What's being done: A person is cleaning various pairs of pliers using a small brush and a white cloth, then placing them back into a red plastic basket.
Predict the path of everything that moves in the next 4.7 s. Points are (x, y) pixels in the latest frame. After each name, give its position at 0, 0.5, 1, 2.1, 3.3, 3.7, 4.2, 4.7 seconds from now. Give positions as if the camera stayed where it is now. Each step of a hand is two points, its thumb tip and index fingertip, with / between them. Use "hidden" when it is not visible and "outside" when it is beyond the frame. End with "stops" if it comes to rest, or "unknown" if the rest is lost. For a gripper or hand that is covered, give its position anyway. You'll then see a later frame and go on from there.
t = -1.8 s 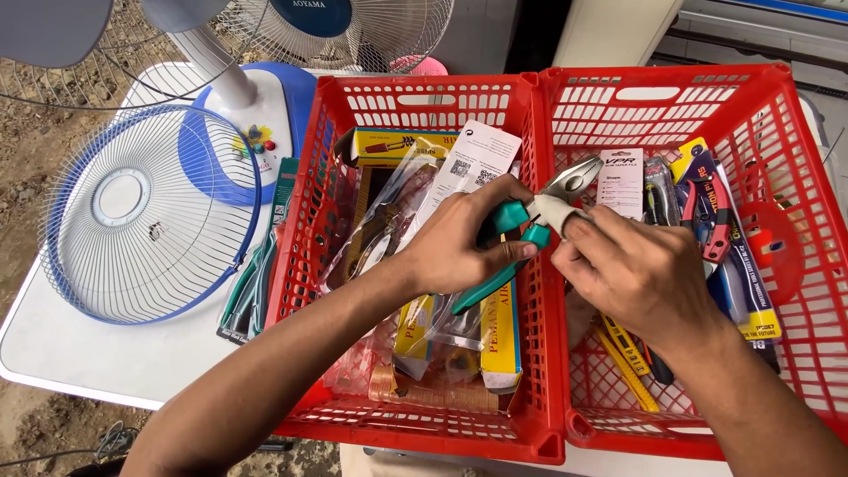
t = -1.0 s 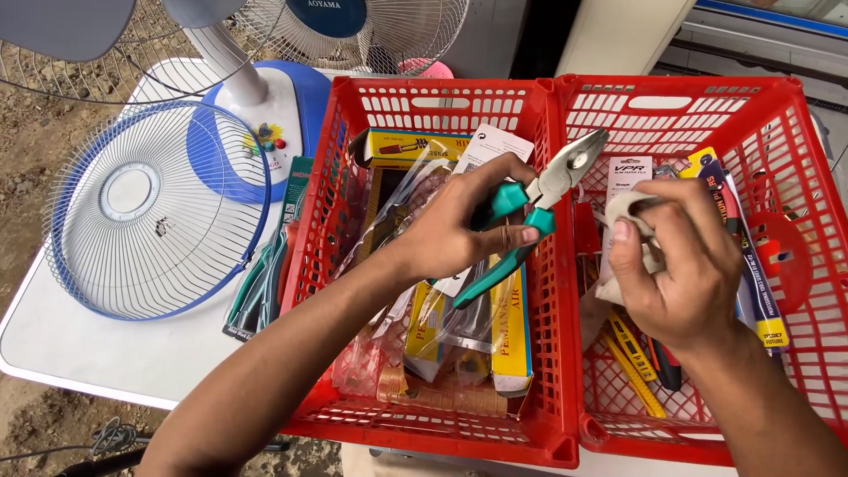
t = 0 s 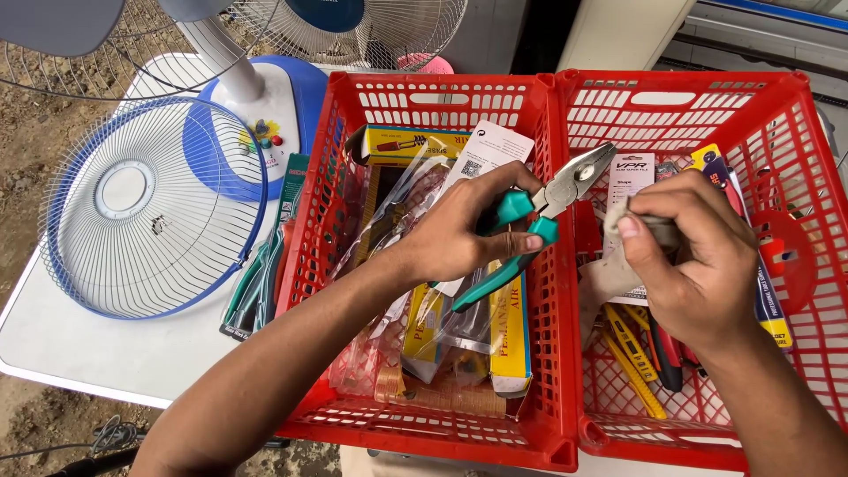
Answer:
green-handled pliers: (531, 213) (533, 219) (541, 236) (533, 222) (529, 196) (537, 207) (541, 221) (539, 221)
white cloth: (619, 245) (632, 252) (625, 271) (564, 214) (603, 225) (623, 221) (583, 208) (573, 196)
left hand: (538, 245)/(535, 204) (542, 250)/(538, 210) (547, 268)/(545, 229) (548, 251)/(537, 219) (540, 240)/(548, 188) (542, 253)/(558, 191) (545, 263)/(555, 208) (543, 267)/(550, 233)
right hand: (627, 219)/(631, 218) (625, 194)/(638, 182) (643, 178)/(648, 163) (565, 241)/(557, 221) (606, 221)/(593, 173) (613, 215)/(622, 204) (565, 233)/(586, 205) (562, 208)/(568, 199)

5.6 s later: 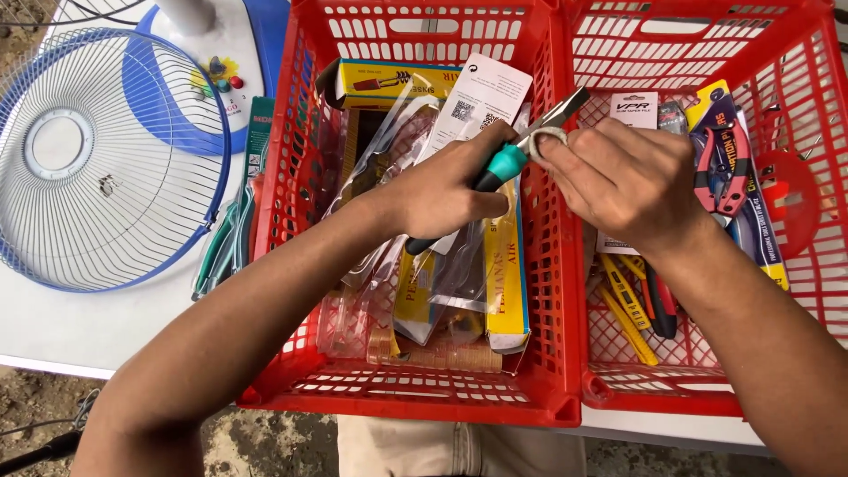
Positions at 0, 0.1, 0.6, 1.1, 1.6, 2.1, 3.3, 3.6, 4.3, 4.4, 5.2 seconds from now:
green-handled pliers: (506, 162) (508, 163) (506, 153) (501, 137) (506, 132) (511, 144) (503, 156) (509, 161) (513, 144) (504, 125) (522, 155)
white cloth: (546, 142) (553, 144) (546, 133) (546, 121) (555, 111) (550, 135) (605, 143) (617, 133) (581, 149) (617, 145) (562, 139)
left hand: (503, 206)/(513, 174) (502, 208)/(515, 175) (500, 199)/(512, 163) (497, 179)/(498, 122) (496, 166)/(495, 98) (490, 147)/(506, 94) (513, 201)/(478, 160) (515, 211)/(504, 202) (524, 163)/(496, 175) (516, 150)/(501, 157) (531, 176)/(506, 168)
right hand: (542, 139)/(543, 144) (549, 143)/(552, 147) (553, 145)/(542, 143) (546, 134)/(536, 119) (564, 128)/(555, 100) (561, 153)/(542, 127) (611, 137)/(586, 102) (619, 124)/(596, 96) (579, 147)/(577, 150) (617, 136)/(611, 133) (584, 122)/(573, 137)

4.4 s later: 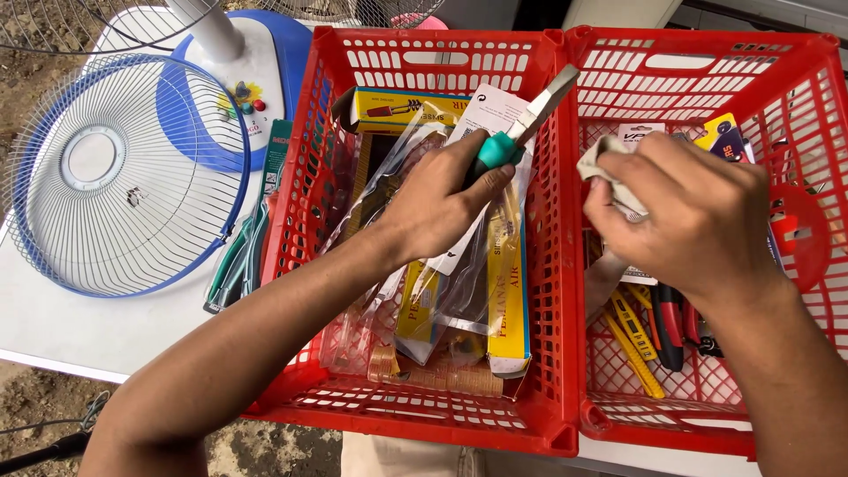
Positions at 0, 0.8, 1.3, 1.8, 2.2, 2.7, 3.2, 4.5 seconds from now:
green-handled pliers: (498, 150) (516, 179) (533, 172) (564, 138) (539, 195) (540, 195) (518, 172) (469, 225)
white cloth: (608, 172) (555, 165) (577, 205) (601, 257) (612, 270) (617, 266) (533, 185) (487, 245)
left hand: (509, 174)/(496, 180) (525, 200)/(501, 191) (525, 184)/(520, 207) (455, 179)/(486, 145) (529, 213)/(536, 169) (529, 200)/(547, 166) (528, 201)/(519, 206) (481, 122)/(498, 135)
right hand: (608, 163)/(602, 160) (576, 149)/(564, 163) (526, 219)/(551, 220) (586, 174)/(575, 195) (574, 202)/(614, 226) (585, 177)/(596, 218) (542, 207)/(523, 168) (510, 235)/(488, 231)

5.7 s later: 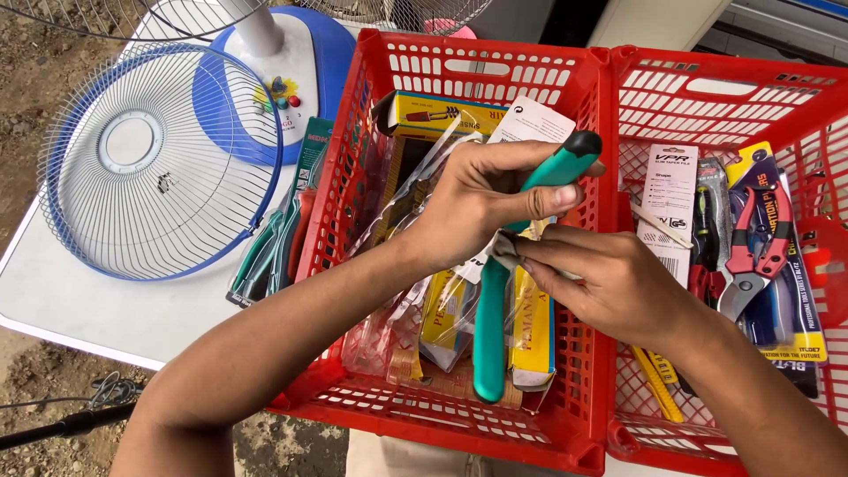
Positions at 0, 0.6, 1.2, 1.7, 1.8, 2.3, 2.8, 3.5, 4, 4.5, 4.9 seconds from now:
green-handled pliers: (505, 246) (509, 243) (526, 246) (513, 248) (513, 243) (508, 242) (471, 239) (541, 184) (535, 204) (521, 186) (545, 167)
white cloth: (504, 246) (505, 237) (523, 246) (506, 242) (532, 240) (517, 239) (542, 234) (633, 245) (629, 247) (607, 164) (674, 199)
left hand: (574, 200)/(590, 158) (564, 207)/(577, 170) (579, 238)/(597, 207) (563, 214)/(579, 193) (561, 207)/(574, 184) (548, 174)/(556, 163) (507, 126)/(506, 150) (495, 94)/(518, 158) (578, 220)/(558, 209) (562, 198)/(536, 178) (558, 195)/(539, 173)
right hand: (531, 267)/(516, 246) (534, 258)/(512, 236) (549, 255)/(526, 260) (534, 261)/(504, 241) (547, 251)/(518, 233) (546, 255)/(512, 233) (532, 259)/(528, 216) (635, 192)/(620, 207) (621, 183)/(636, 228) (614, 183)/(607, 162) (676, 204)/(674, 184)

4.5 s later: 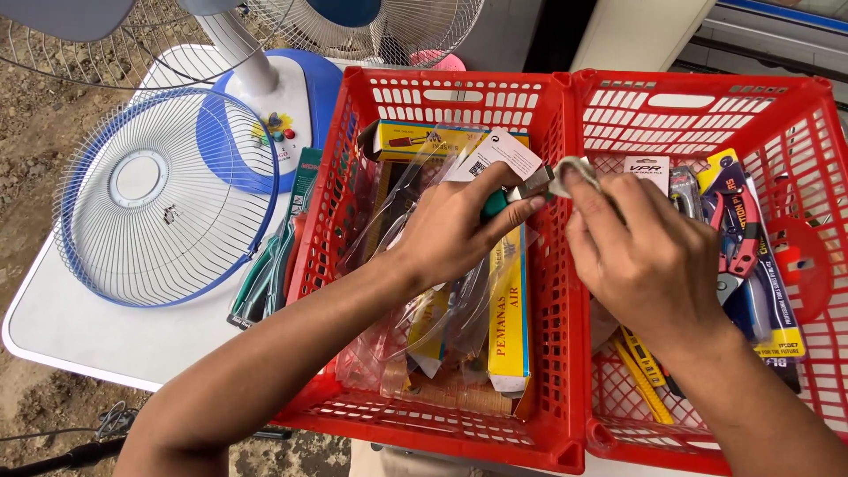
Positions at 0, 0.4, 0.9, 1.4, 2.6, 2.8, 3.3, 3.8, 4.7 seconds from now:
green-handled pliers: (498, 201) (517, 183) (527, 173) (527, 180) (513, 183) (510, 189) (491, 169) (533, 209) (535, 207)
white cloth: (572, 178) (633, 206) (619, 242) (648, 243) (586, 216) (583, 219) (621, 211) (595, 234) (605, 252)
left hand: (535, 210)/(512, 194) (531, 208)/(512, 188) (527, 194)/(517, 181) (508, 180)/(522, 180) (540, 207)/(506, 189) (541, 213)/(511, 196) (512, 168)/(500, 176) (534, 202)/(528, 224) (537, 233)/(529, 224)
right hand: (582, 195)/(571, 176) (635, 210)/(631, 193) (617, 200)/(628, 178) (678, 205)/(683, 196) (547, 234)/(562, 198) (555, 229)/(576, 204) (601, 202)/(609, 167) (574, 215)/(572, 180) (602, 201)/(602, 190)

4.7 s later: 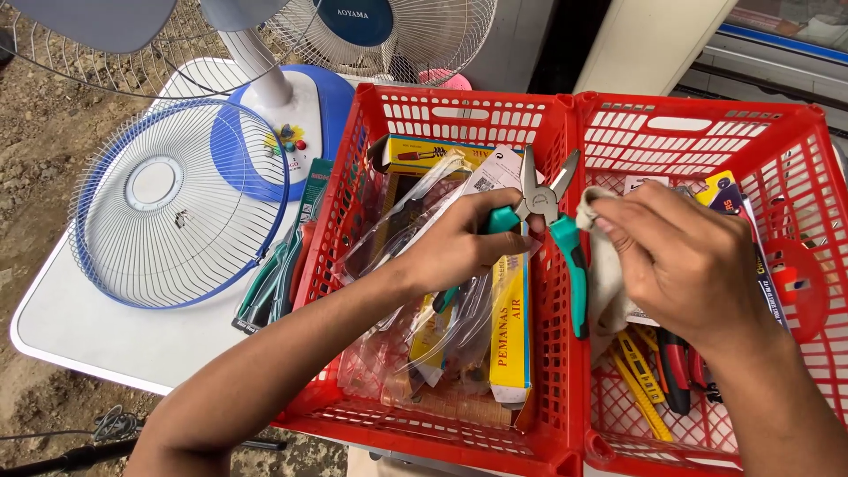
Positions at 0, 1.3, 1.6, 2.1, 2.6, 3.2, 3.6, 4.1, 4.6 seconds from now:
green-handled pliers: (535, 220) (473, 156) (486, 176) (499, 203) (504, 226) (451, 163) (436, 147) (431, 143) (475, 179)
white cloth: (603, 265) (648, 207) (608, 206) (567, 267) (572, 222) (545, 220) (523, 195) (576, 173) (569, 245)
left hand: (537, 246)/(529, 236) (464, 155)/(484, 166) (478, 162)/(509, 157) (526, 196)/(530, 191) (525, 221)/(548, 223) (458, 133)/(486, 139) (435, 119)/(468, 126) (432, 122)/(420, 162) (482, 165)/(508, 166)
right hand: (599, 216)/(600, 206) (690, 176)/(682, 179) (634, 191)/(622, 164) (561, 226)/(540, 261) (574, 210)/(563, 193) (573, 245)/(572, 218) (550, 244)/(543, 222) (663, 183)/(637, 187) (583, 215)/(577, 190)

